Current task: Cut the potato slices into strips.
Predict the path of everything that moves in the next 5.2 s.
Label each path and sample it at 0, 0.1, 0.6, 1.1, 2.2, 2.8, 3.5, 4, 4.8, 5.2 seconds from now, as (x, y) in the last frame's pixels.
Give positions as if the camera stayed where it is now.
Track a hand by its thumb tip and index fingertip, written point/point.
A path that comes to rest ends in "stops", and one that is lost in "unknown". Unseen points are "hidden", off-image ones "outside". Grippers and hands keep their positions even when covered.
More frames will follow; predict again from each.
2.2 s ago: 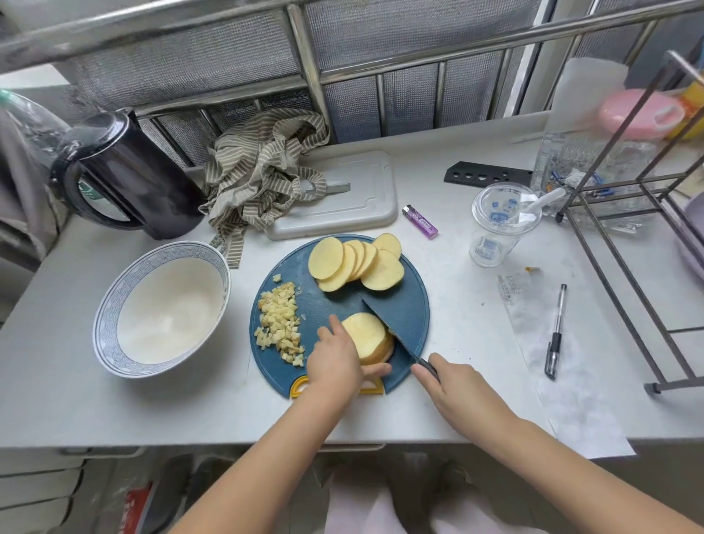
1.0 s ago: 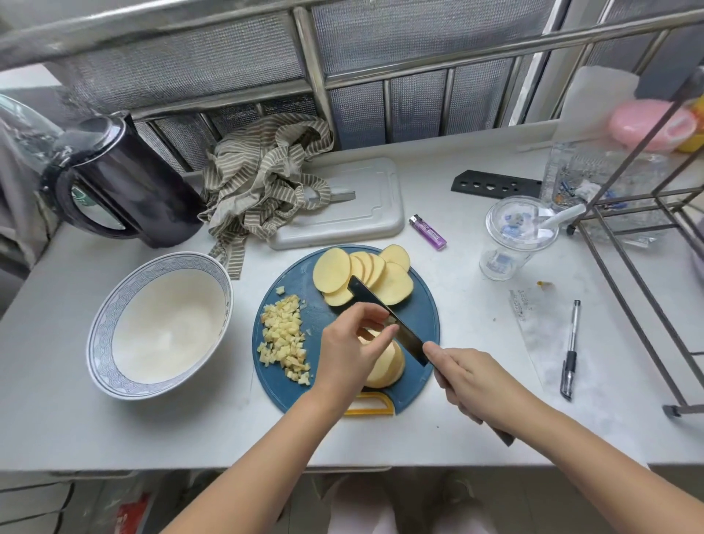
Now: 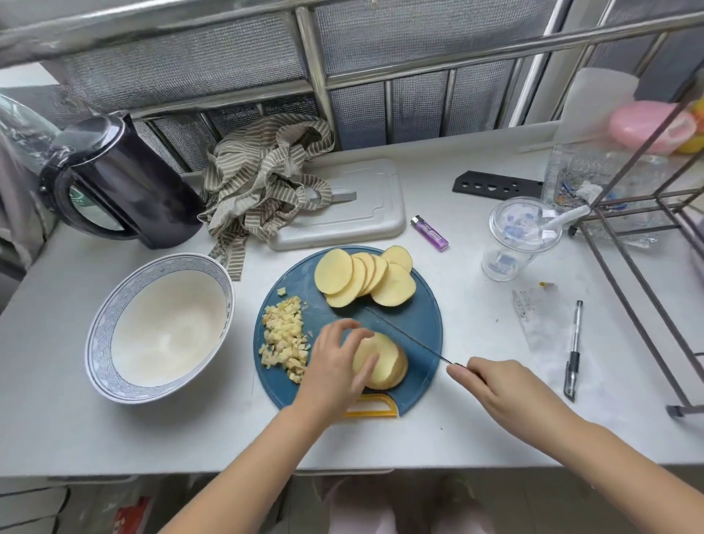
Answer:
black kitchen knife: (427, 349) (427, 356) (420, 360) (418, 363) (425, 360) (414, 358) (421, 367) (418, 364) (412, 363) (407, 352)
left hand: (372, 351)/(366, 336) (398, 371)/(385, 343) (397, 369)/(381, 350) (397, 369)/(381, 354) (397, 372)/(385, 348) (397, 371)/(382, 346) (396, 372)/(378, 354) (397, 365)/(380, 352) (397, 368)/(381, 353) (398, 368)/(381, 346)
right hand: (448, 364)/(485, 393) (446, 365)/(479, 394) (439, 383)/(465, 401) (434, 381)/(464, 402) (445, 368)/(478, 398) (432, 363)/(463, 392) (440, 376)/(476, 408) (438, 374)/(474, 403) (427, 365)/(455, 397) (423, 359)/(454, 386)

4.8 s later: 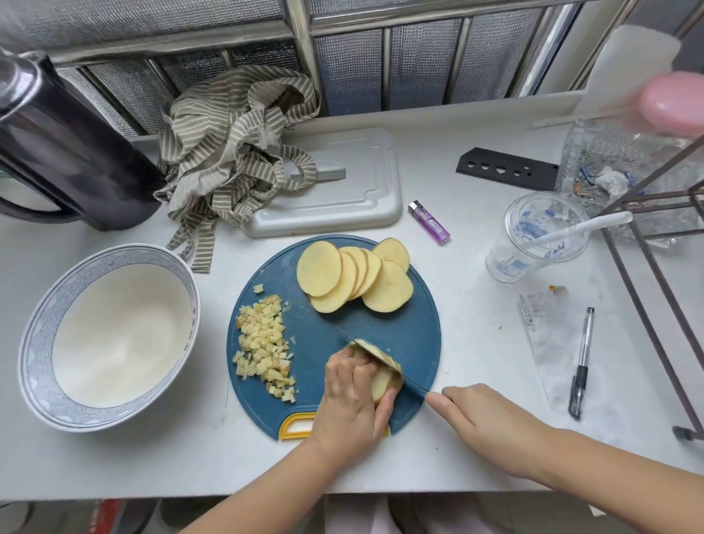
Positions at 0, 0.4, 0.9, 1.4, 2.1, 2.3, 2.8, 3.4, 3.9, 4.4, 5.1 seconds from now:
black kitchen knife: (408, 382) (403, 369) (418, 373) (412, 394) (409, 393) (407, 389) (398, 383) (400, 370) (407, 365) (408, 382) (398, 381)
left hand: (391, 384)/(373, 365) (392, 383)/(373, 357) (387, 390)/(375, 357) (380, 401)/(367, 367) (381, 400)/(371, 370) (382, 400)/(371, 371) (382, 399)/(371, 368) stops
right hand: (426, 386)/(456, 422) (422, 378)/(454, 410) (447, 390)/(491, 426) (437, 409)/(476, 446) (434, 406)/(474, 448) (432, 403)/(472, 442) (413, 387)/(448, 424) (420, 372)/(453, 407) (425, 352)/(458, 392) (430, 381)/(466, 425) (421, 387)/(461, 425)

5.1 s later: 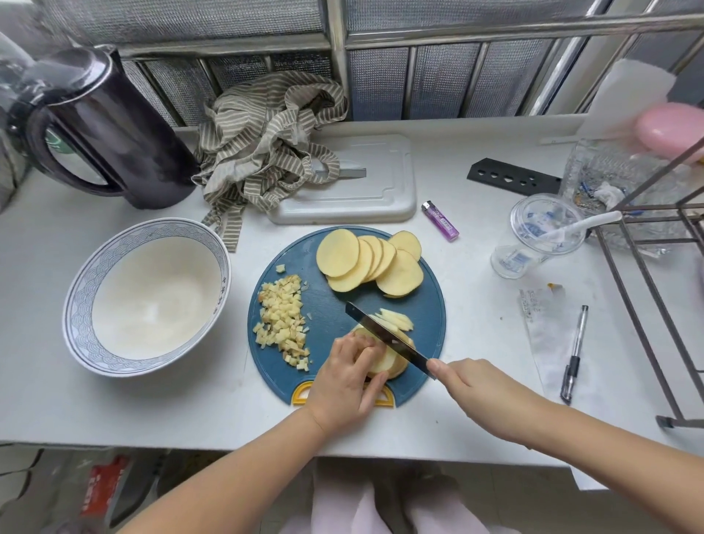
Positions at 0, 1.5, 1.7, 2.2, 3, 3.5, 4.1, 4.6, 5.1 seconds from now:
black kitchen knife: (407, 351) (412, 354) (410, 358) (405, 358) (403, 349) (409, 355) (402, 358) (389, 353) (398, 349)
left hand: (385, 369)/(380, 345) (385, 372)/(376, 348) (384, 370)/(377, 347) (385, 370)/(376, 350) (383, 371)/(371, 350) stops
right hand: (428, 356)/(462, 392) (432, 354)/(463, 396) (431, 358)/(463, 400) (426, 362)/(460, 401) (424, 351)/(447, 393) (430, 358)/(460, 402) (423, 364)/(456, 407) (409, 364)/(436, 402) (417, 346)/(445, 385)

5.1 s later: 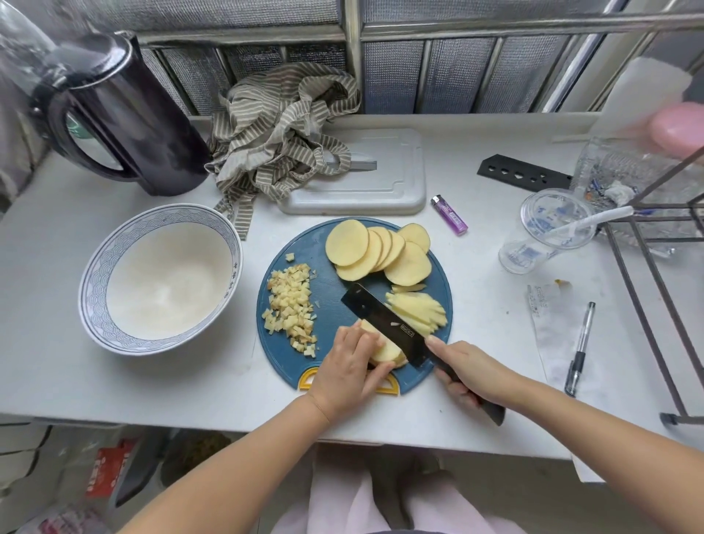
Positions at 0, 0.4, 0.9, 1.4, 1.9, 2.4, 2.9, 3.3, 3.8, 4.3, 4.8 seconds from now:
black kitchen knife: (405, 338) (415, 341) (411, 351) (398, 348) (400, 341) (407, 344) (403, 350) (400, 348) (394, 345) (389, 343) (400, 336)
right hand: (424, 335)/(450, 375) (436, 342)/(466, 384) (432, 350)/(461, 392) (416, 360)/(447, 402) (417, 344)/(440, 382) (430, 343)/(458, 386) (424, 348)/(453, 390) (421, 350)/(455, 392) (413, 347)/(443, 386) (410, 350)/(429, 387) (418, 335)/(446, 376)

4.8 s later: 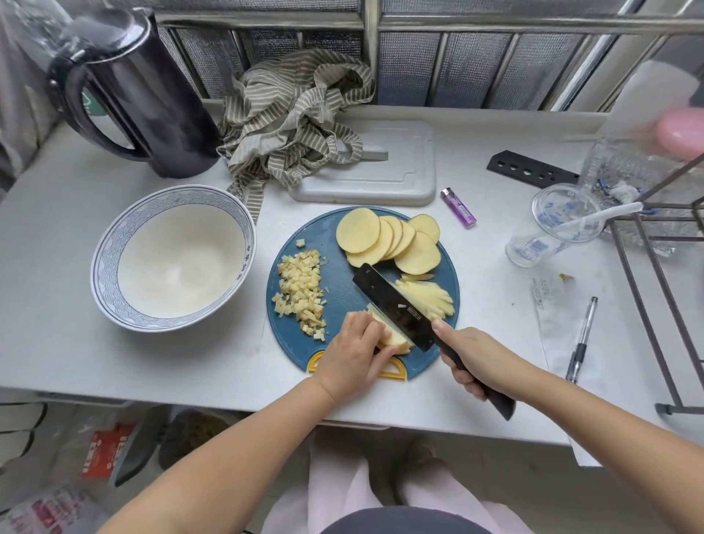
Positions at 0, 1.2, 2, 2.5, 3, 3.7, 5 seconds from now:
black kitchen knife: (411, 322) (405, 334) (414, 332) (410, 331) (409, 334) (403, 333) (414, 333)
right hand: (429, 321)/(455, 361) (422, 339)/(447, 377) (435, 331)/(460, 375) (430, 329)/(461, 372) (429, 334)/(457, 374) (420, 336)/(443, 378) (433, 330)/(462, 374)

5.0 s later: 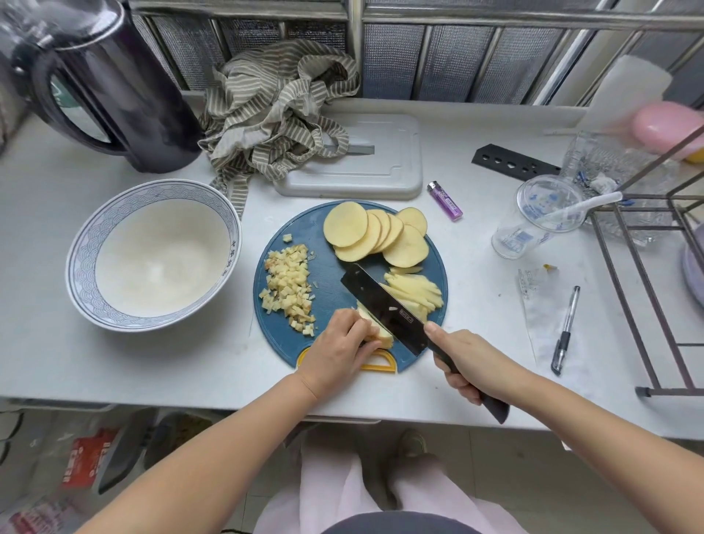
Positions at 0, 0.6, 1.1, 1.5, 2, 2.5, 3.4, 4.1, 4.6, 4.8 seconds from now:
black kitchen knife: (404, 325) (399, 328) (391, 327) (382, 323) (377, 324) (368, 322) (398, 328) (391, 329) (387, 328) (381, 326)
right hand: (422, 322)/(451, 364) (418, 325)/(450, 366) (408, 326)/(436, 366) (401, 328)/(418, 370) (394, 333)/(404, 371) (382, 332)/(393, 362) (416, 322)/(446, 364) (409, 326)/(439, 368) (407, 326)/(435, 369) (400, 327)/(422, 369)

